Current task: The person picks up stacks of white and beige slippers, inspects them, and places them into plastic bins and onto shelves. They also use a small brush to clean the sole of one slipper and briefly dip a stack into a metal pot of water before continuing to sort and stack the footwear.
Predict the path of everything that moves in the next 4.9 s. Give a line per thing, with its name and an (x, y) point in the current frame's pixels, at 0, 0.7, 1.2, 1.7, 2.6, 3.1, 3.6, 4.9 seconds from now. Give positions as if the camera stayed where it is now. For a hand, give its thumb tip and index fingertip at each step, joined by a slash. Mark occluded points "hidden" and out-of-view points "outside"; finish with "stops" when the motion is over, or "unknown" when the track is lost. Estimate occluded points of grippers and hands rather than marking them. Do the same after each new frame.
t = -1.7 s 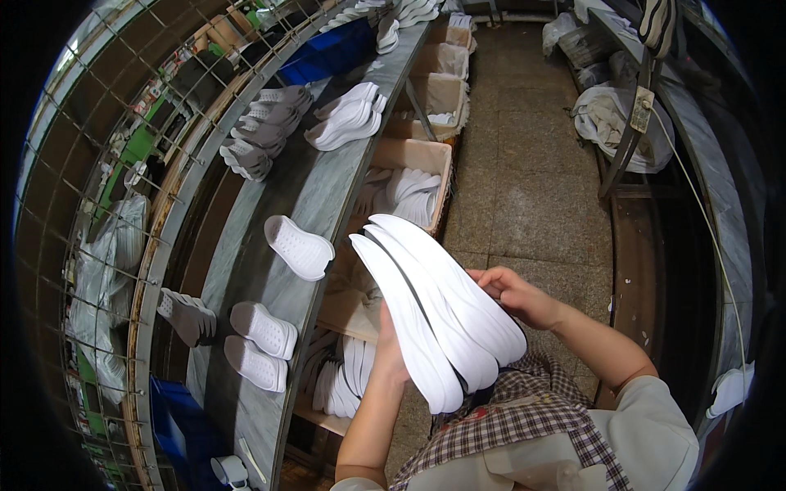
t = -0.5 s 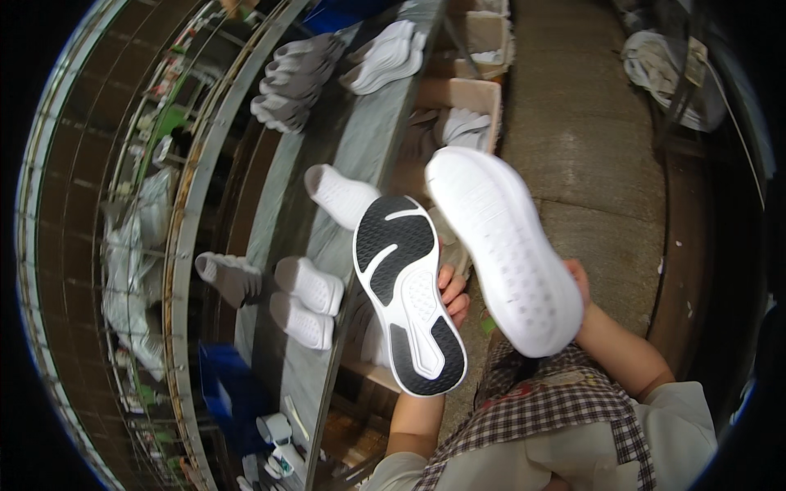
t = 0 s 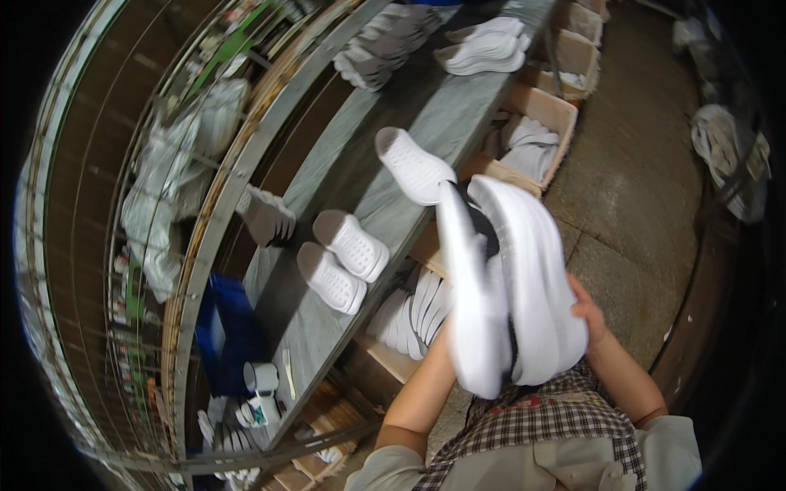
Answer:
stack of white soles with black treads: (506, 282) (336, 251) (341, 250) (340, 237) stops
single white sole with black tread: (415, 166) (415, 166) (415, 166) (415, 166) (478, 185) (513, 153) (526, 150) (501, 157)
thin red brush: hidden hidden hidden hidden (623, 315) (601, 294) (601, 285) (632, 307)
left hand: (479, 268)/(500, 258) (302, 238)/(314, 227) (298, 224)/(299, 221) (424, 215)/(423, 217) (458, 215)/(482, 216) (532, 266)/(504, 238) (536, 277)/(507, 245) (529, 273)/(497, 242)
right hand: (577, 302)/(549, 269) (526, 359)/(532, 365) (519, 376)/(516, 372) (531, 364)/(531, 362) (643, 328)/(641, 323) (620, 310)/(622, 302) (615, 304)/(619, 302) (606, 296)/(604, 300)

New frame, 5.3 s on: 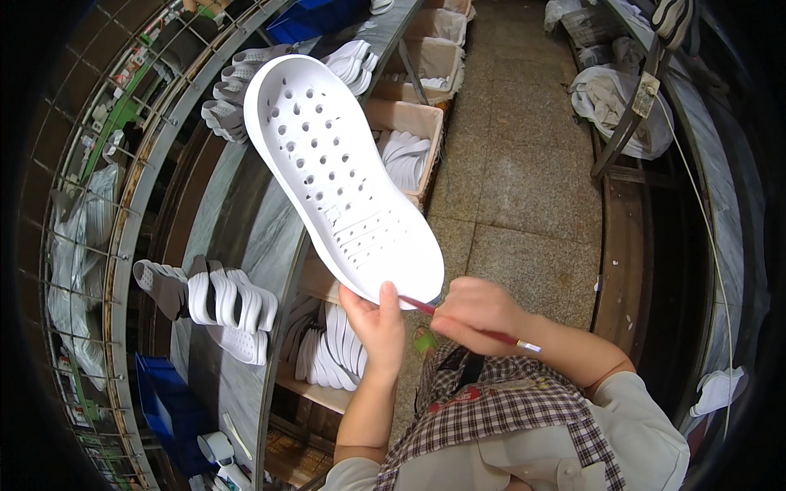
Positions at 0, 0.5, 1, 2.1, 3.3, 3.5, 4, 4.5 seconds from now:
single white sole with black tread: (343, 184) (335, 188) hidden (293, 226) (351, 293) (326, 223) (257, 224) (261, 226)
thin red brush: (470, 324) (494, 295) (489, 304) hidden hidden hidden hidden hidden
stack of white soles with black treads: (161, 287) (161, 287) (161, 287) (161, 287) (161, 287) (161, 287) (179, 309) (190, 320)
right hand: (439, 321)/(445, 318) (464, 297)/(465, 293) (462, 299)/(467, 293) (471, 359)/(459, 351) (432, 224)/(415, 214) (399, 190)/(395, 167) (302, 250)/(278, 239) (344, 339)/(343, 333)

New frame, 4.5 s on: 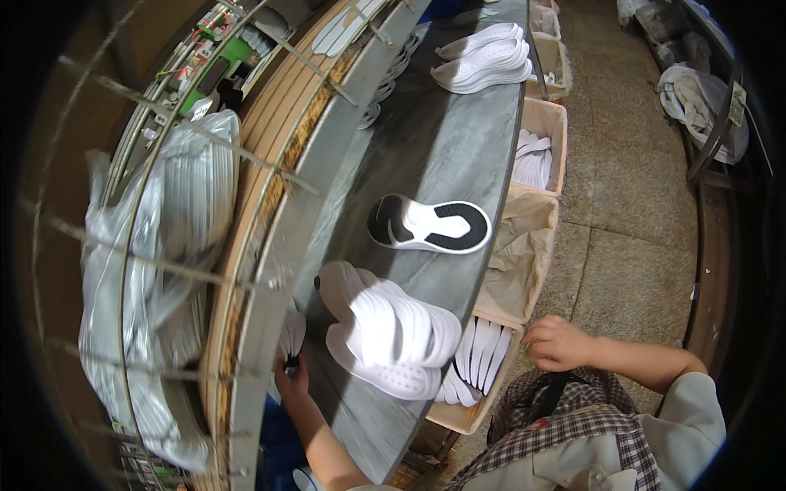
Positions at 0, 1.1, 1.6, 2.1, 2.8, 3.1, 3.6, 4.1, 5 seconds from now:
stack of white soles with black treads: (291, 334) (490, 481) (529, 473) (550, 466) outside outside (540, 487) (554, 489) outside
left hand: (276, 360)/(282, 353) outside/(446, 470) (498, 473)/(496, 451) (518, 470)/(509, 442) unknown
right hand: (535, 361)/(534, 354) (528, 463)/(504, 461) (568, 458)/(545, 458) (592, 452)/(567, 451) outside/(599, 438) outside/(604, 435) outside/(605, 430) (601, 467)/(613, 445) (621, 458)/(580, 439)

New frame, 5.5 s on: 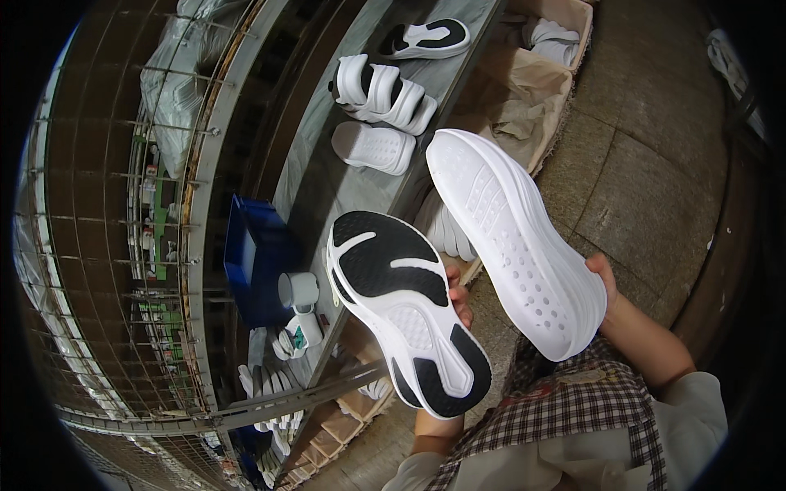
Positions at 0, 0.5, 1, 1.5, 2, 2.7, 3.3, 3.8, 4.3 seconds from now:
stack of white soles with black treads: (461, 280) (455, 282) (450, 275) (455, 248) (343, 150) (355, 139) hidden hidden hidden
left hand: (403, 304)/(434, 264) (408, 291)/(427, 252) (400, 288)/(415, 267) (388, 260)/(381, 233) (294, 157)/(319, 143) (309, 142)/(332, 135) (480, 246)/(485, 220) (580, 318)/(606, 308) (551, 432)/(572, 426)
right hand: (586, 264)/(537, 252) (571, 266)/(526, 265) (575, 257)/(531, 259) (525, 225)/(490, 239) (383, 123)/(362, 144) (409, 157)/(417, 143) (588, 268)/(587, 259) (566, 408)/(572, 404) (538, 459)/(546, 452)

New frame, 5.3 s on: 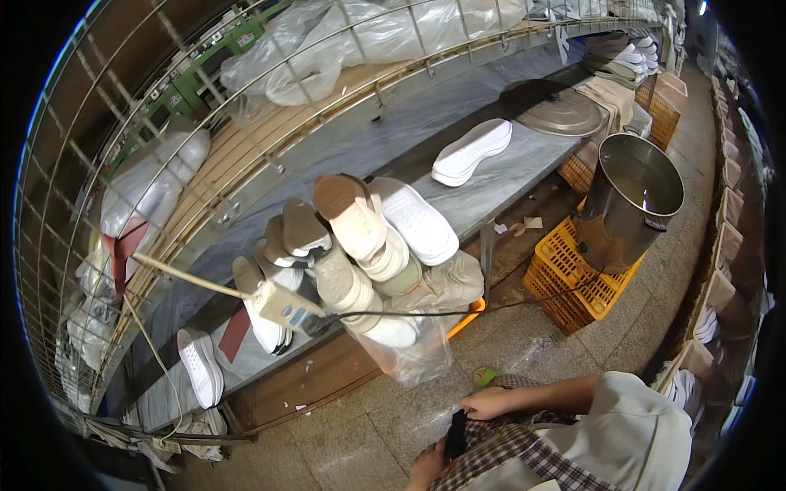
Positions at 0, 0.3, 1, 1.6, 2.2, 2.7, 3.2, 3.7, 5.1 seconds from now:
thin white sole with black toe tip: (260, 307) (260, 307) (259, 303) (228, 293) (265, 319) (265, 319) (265, 319) (265, 319) hidden
left hand: (452, 456)/(446, 435) (455, 450)/(453, 432) (285, 344)/(282, 342) (217, 317)/(218, 314) (319, 393)/(319, 390) (401, 424)/(400, 421) (436, 424)/(436, 419) (528, 415)/(526, 404) (726, 211)/(724, 209)
right hand: (469, 417)/(463, 409) (495, 428)/(492, 420) (505, 422)/(502, 411) (507, 410)/(504, 400) (504, 411)/(505, 403) outside unknown

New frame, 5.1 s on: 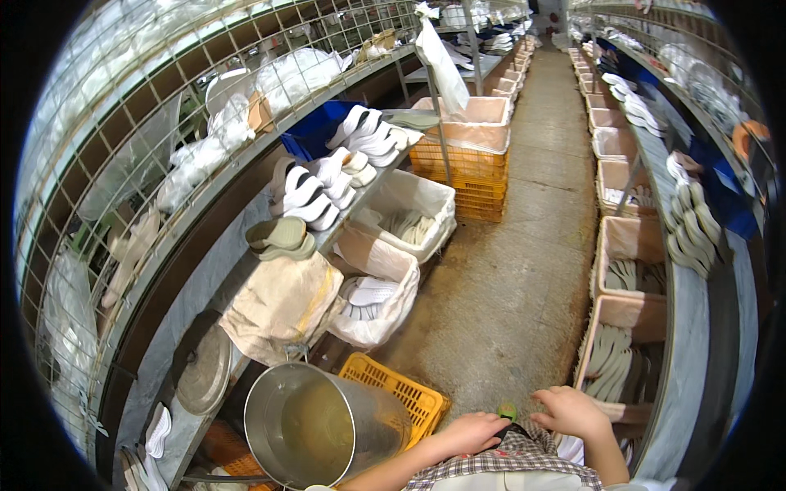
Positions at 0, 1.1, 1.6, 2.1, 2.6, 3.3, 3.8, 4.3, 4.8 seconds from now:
white perforated sole: (357, 124) (357, 124) (362, 130) (362, 176) (362, 174) (354, 190) (353, 190) (372, 155) (323, 162)
nested pair of white perforated soles: (375, 135) (375, 135) (375, 135) (375, 135) (375, 135) (366, 130) (384, 99) (360, 115) (376, 111)
left hand: (498, 441)/(506, 424) (397, 248)/(393, 243) (379, 171)/(358, 171) (374, 169)/(360, 179) (372, 167)/(359, 181) (368, 177)/(352, 198) (369, 176)/(352, 198) (372, 152)/(359, 158) (309, 173)/(286, 166)
right hand: (534, 417)/(540, 399) (385, 142)/(376, 124) (391, 127)/(384, 119) (427, 171)/(419, 161) (428, 173)/(416, 157) (380, 135)/(373, 121) (393, 107)/(397, 94) (390, 119)/(378, 103) (379, 95)/(371, 98)

